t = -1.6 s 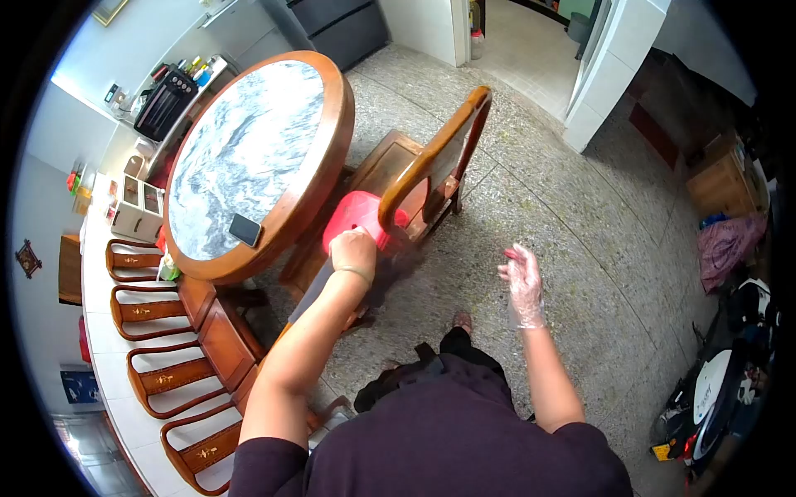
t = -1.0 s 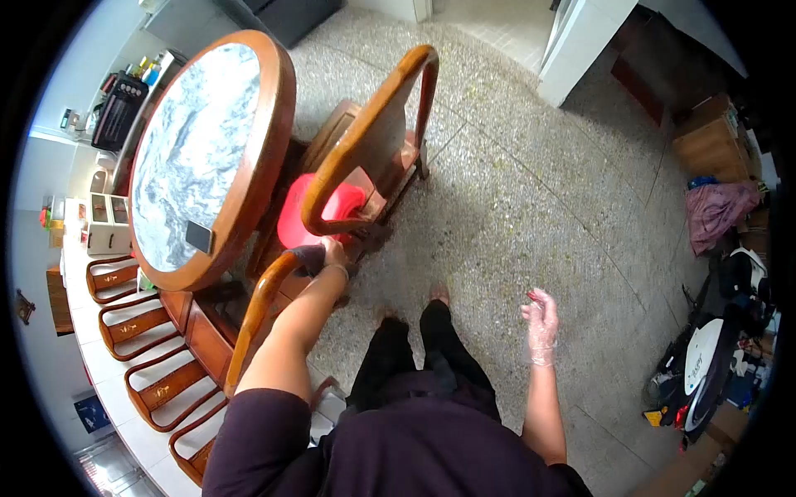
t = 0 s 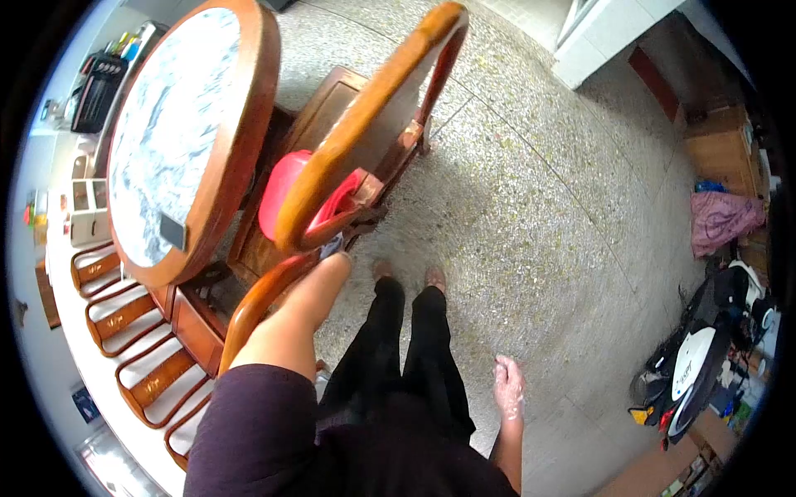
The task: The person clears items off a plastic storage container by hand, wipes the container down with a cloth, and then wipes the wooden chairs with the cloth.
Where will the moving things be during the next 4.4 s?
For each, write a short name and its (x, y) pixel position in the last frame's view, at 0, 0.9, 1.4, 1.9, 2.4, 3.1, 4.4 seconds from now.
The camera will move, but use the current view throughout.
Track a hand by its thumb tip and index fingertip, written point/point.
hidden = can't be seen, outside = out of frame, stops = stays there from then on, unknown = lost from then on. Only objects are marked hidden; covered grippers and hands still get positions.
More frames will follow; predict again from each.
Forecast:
dark gray cloth: (331, 247) (220, 394) (244, 408) outside (286, 492) (249, 489) (204, 455)
left hand: (348, 234)/(337, 225) (232, 401)/(207, 392) (229, 416)/(233, 405) outside (277, 483)/(280, 481) (239, 480)/(238, 480) (266, 474)/(262, 474)
right hand: (498, 368)/(498, 360) (487, 306)/(483, 298) (264, 472)/(250, 460) (233, 481)/(228, 477) (209, 443)/(207, 441) (194, 434)/(194, 433) (198, 454)/(196, 450)

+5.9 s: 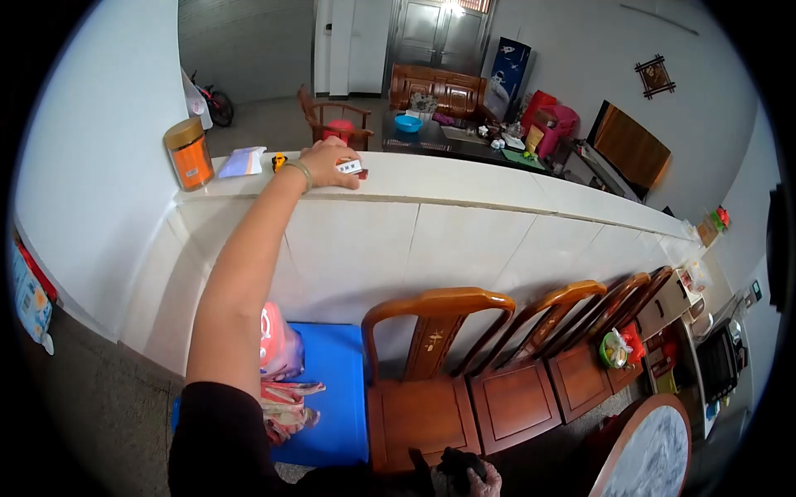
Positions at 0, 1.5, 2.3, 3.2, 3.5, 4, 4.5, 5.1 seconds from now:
dark gray cloth: (458, 470) (446, 469) (473, 443) (367, 453) (355, 452) (381, 456) (398, 471) (363, 435)
bunch of pens: (351, 168) (329, 173) stops
pink toy case with blue handles: (276, 344) (253, 337) (330, 412) (172, 441) (184, 411) (196, 421) stops
red patterned bag: (286, 409) (286, 409) (286, 409) (286, 409) (286, 409) (286, 409) (279, 407) (172, 422)
left hand: (354, 187)/(356, 159) (234, 314)/(235, 314) (281, 413)/(280, 406) (129, 423)/(131, 423) (148, 403)/(150, 399) (224, 428)/(199, 394) (273, 419)/(274, 395) (162, 442)/(148, 405)
right hand: (471, 470)/(473, 462) (456, 473)/(459, 462) (480, 438)/(479, 435) (374, 449)/(376, 444) (369, 457)/(372, 449) (388, 459)/(394, 448) (407, 475)/(413, 465) (372, 443)/(375, 431)

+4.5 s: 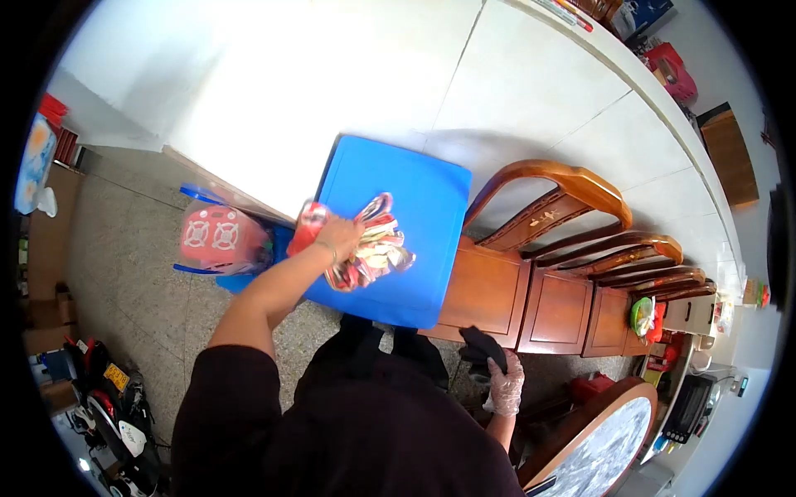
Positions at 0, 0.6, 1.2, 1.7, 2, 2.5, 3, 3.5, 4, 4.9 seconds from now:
dark gray cloth: (481, 352) (465, 301) (431, 317) (380, 258) (389, 272) (428, 189) (413, 254) (355, 151) (334, 275) (431, 184)
red patterned bag: (357, 245) (224, 265) (214, 237) stops
left hand: (348, 258)/(357, 229) (206, 299)/(193, 246) (303, 281)/(302, 283) (378, 289)/(386, 279) (409, 305)/(428, 287) (451, 201)/(455, 180) (440, 280)/(457, 262) (369, 162)/(360, 142) (351, 304)/(338, 281) (465, 201)/(468, 178)
right hand: (490, 360)/(498, 349) (474, 314)/(480, 300) (427, 331)/(437, 315) (439, 354)/(444, 331) (482, 351)/(486, 336) (513, 352)/(514, 342) (516, 342)/(516, 333) (483, 346)/(482, 337) (469, 335)/(467, 326) (480, 357)/(480, 349)

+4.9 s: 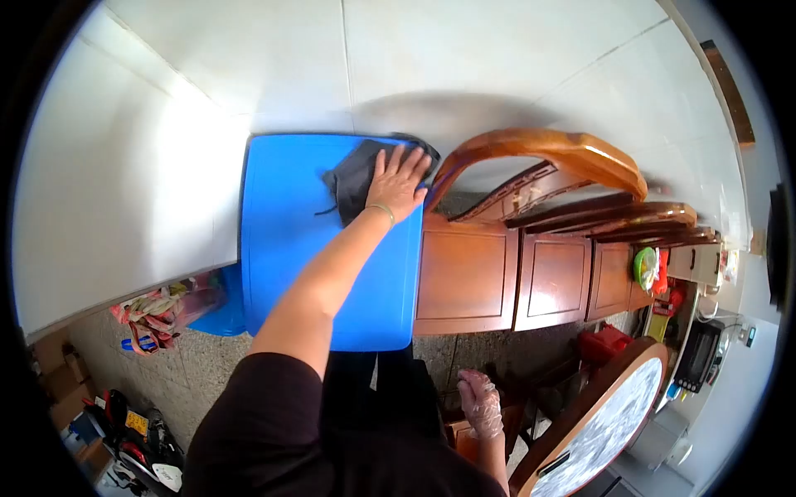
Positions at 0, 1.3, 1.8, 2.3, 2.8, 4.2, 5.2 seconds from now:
dark gray cloth: (371, 174) (349, 277) (343, 369) (289, 286) (262, 168) (276, 289) (407, 295)
left hand: (419, 188)/(419, 156) (383, 306)/(398, 284) (329, 338)/(348, 340) (309, 315)/(309, 294) (291, 178)/(278, 155) (284, 320)/(289, 301) (392, 318)/(406, 311)
right hand: (463, 384)/(462, 374) (404, 441)/(405, 433) (409, 467)/(412, 460) (398, 459)/(401, 451) (376, 432)/(378, 425) (379, 471)/(383, 467) (363, 468)/(367, 463)

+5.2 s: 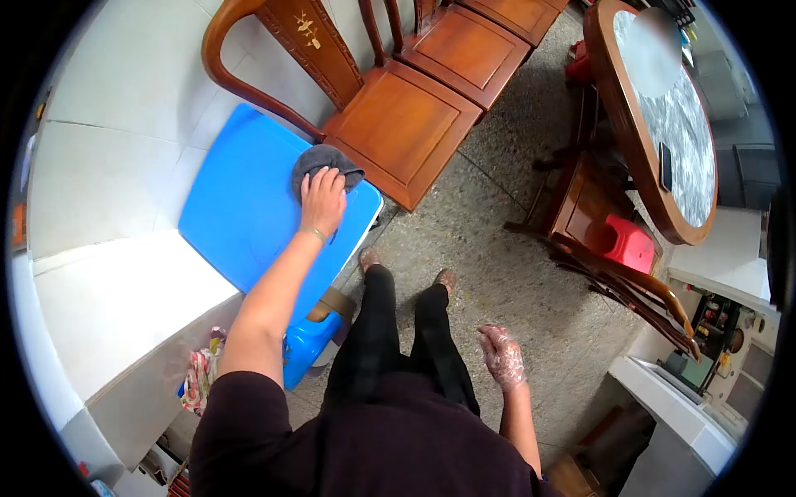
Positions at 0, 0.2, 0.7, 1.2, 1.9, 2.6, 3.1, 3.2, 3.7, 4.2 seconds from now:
dark gray cloth: (325, 168) (328, 172) (333, 180) (317, 224) (271, 287) (244, 239) (327, 163) (353, 184) (360, 215) (335, 269)
left hand: (341, 193)/(341, 177) (341, 188)/(345, 180) (347, 202)/(358, 197) (320, 251)/(332, 240) (273, 298)/(271, 295) (288, 244)/(255, 234) (361, 185)/(360, 162) (381, 198)/(381, 181) (357, 234)/(363, 221) (353, 271)/(350, 268)
right hand: (482, 337)/(481, 328) (486, 341)/(486, 333) (476, 343)/(475, 335) (473, 337)/(472, 329) (487, 330)/(484, 323) (488, 322)/(487, 317) (467, 321)/(468, 313) (471, 324)/(472, 316) (501, 343)/(501, 337) (517, 331)/(517, 326)

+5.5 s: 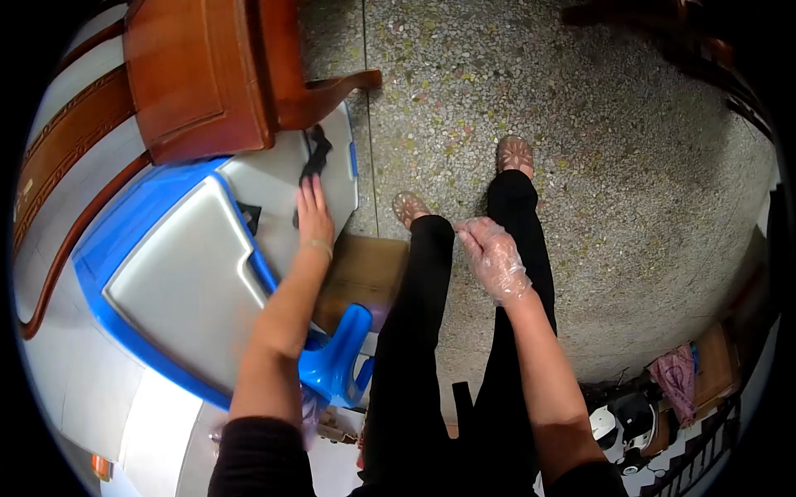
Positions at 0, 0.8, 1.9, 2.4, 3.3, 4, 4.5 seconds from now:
dark gray cloth: (312, 168) (340, 217) (347, 150) (351, 119) (316, 140) (334, 179) (271, 239)
left hand: (323, 210)/(318, 187) (337, 242)/(332, 229) (342, 173)/(337, 161) (350, 151)/(345, 137) (315, 160)/(308, 157) (329, 187)/(320, 182) (263, 259)/(247, 224)
right hand: (464, 235)/(461, 228) (459, 221)/(457, 214) (482, 210)/(479, 199) (487, 206)/(485, 194) (444, 219)/(444, 212) (444, 223)/(441, 213) (447, 241)/(448, 236)

